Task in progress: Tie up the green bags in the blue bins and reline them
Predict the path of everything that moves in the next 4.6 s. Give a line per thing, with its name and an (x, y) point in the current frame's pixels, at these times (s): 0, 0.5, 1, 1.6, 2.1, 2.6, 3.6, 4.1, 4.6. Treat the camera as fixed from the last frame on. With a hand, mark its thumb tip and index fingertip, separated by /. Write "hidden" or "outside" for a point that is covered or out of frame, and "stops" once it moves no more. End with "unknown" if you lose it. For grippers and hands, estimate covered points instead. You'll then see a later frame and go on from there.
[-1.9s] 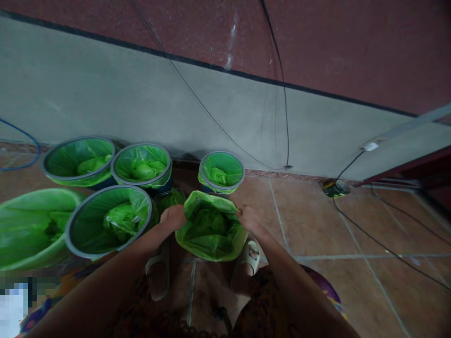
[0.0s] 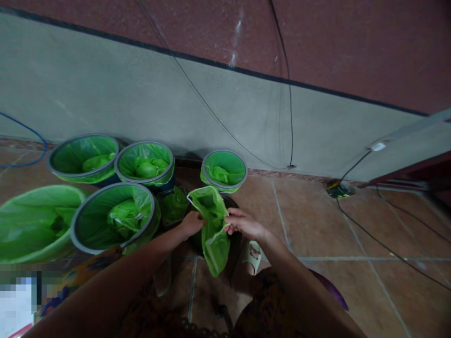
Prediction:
left hand: (208, 223)/(208, 226) (178, 206)/(181, 206) (195, 215)/(192, 208) (183, 211)/(182, 201) (205, 207)/(204, 205) (204, 194)/(200, 203) (233, 200)/(232, 211) (228, 197)/(229, 203) (226, 209)/(233, 207)
right hand: (225, 219)/(226, 220) (248, 227)/(252, 230) (237, 218)/(238, 219) (251, 208)/(252, 208) (239, 236)/(236, 229) unknown

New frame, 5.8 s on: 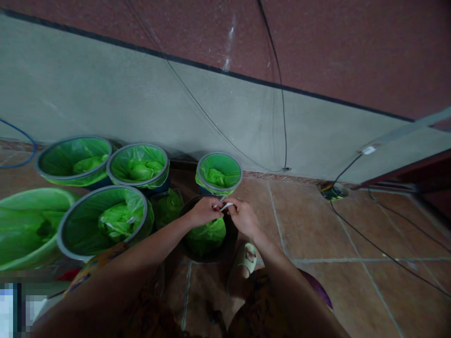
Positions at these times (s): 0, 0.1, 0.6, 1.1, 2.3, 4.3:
green drawstring bag with trash: (206, 236) (207, 235) (206, 236) (205, 233) (211, 232) (195, 241)
left hand: (223, 215)/(221, 214) (222, 212)/(218, 216) (218, 207)/(220, 212) (220, 211)/(219, 209) (208, 209)/(208, 213) (216, 210)/(209, 213)
right hand: (228, 206)/(221, 204) (225, 207)/(219, 203) (219, 208)/(219, 198) (222, 221)/(219, 219) (232, 213)/(228, 213) (214, 223)/(216, 194)

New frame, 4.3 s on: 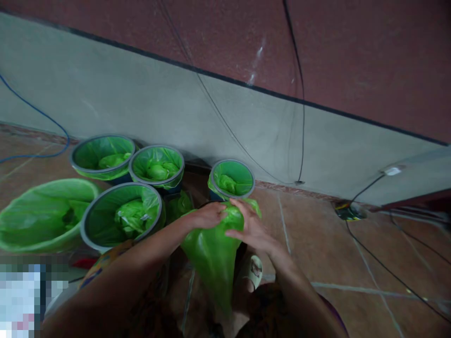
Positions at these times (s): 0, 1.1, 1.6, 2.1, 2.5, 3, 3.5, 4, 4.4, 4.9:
green drawstring bag with trash: (216, 246) hidden (196, 167) stops
empty green bin liner: (179, 206) (179, 206) (178, 206) (176, 206) (168, 191) (172, 157) (201, 190) (234, 205) (223, 211) (212, 216)
left hand: (231, 216)/(224, 219) (152, 150)/(156, 155) (150, 147)/(154, 152) (147, 145)/(152, 151) (144, 149)/(147, 153) (173, 166)/(175, 162) (200, 171)/(203, 176) (197, 171)/(204, 170) (211, 180)/(220, 183) (182, 175)/(184, 176)

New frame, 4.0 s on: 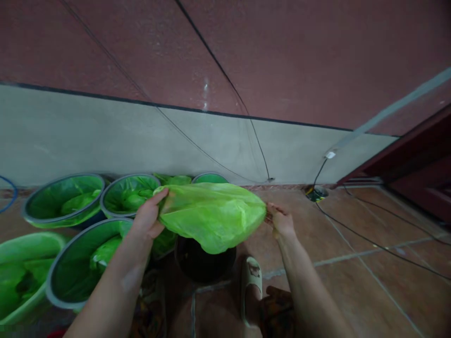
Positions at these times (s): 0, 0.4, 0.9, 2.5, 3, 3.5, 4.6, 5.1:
empty green bin liner: (213, 214) (204, 222) (196, 230) (211, 221) (226, 240) (232, 248) (232, 248) (246, 228)
left hand: (171, 192)/(178, 190) (186, 197)/(194, 197) (158, 200)/(160, 200) (146, 192)/(145, 199) (211, 208)/(212, 206) (228, 219)/(225, 226) (225, 225)/(223, 231) (217, 235)/(221, 237)
right hand: (265, 204)/(267, 206) (232, 214)/(234, 204) (241, 216)/(234, 215) (274, 198)/(276, 200) (232, 212)/(229, 204) (232, 222)/(222, 209) (229, 218)/(228, 210) (293, 193)/(294, 194)

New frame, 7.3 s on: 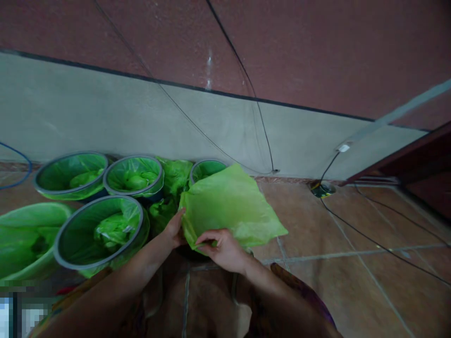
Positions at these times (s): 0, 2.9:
empty green bin liner: (230, 208) (213, 199)
left hand: (191, 210)/(197, 214) (159, 198)/(162, 191)
right hand: (199, 249)/(193, 249) (270, 195)/(273, 189)

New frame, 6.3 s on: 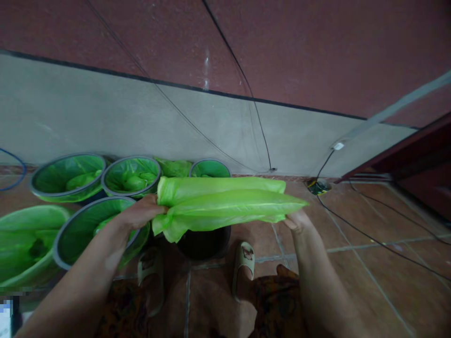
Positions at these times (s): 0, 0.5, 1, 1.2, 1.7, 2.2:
empty green bin liner: (222, 204) (209, 195) (187, 225) (206, 231) (210, 234) (210, 246)

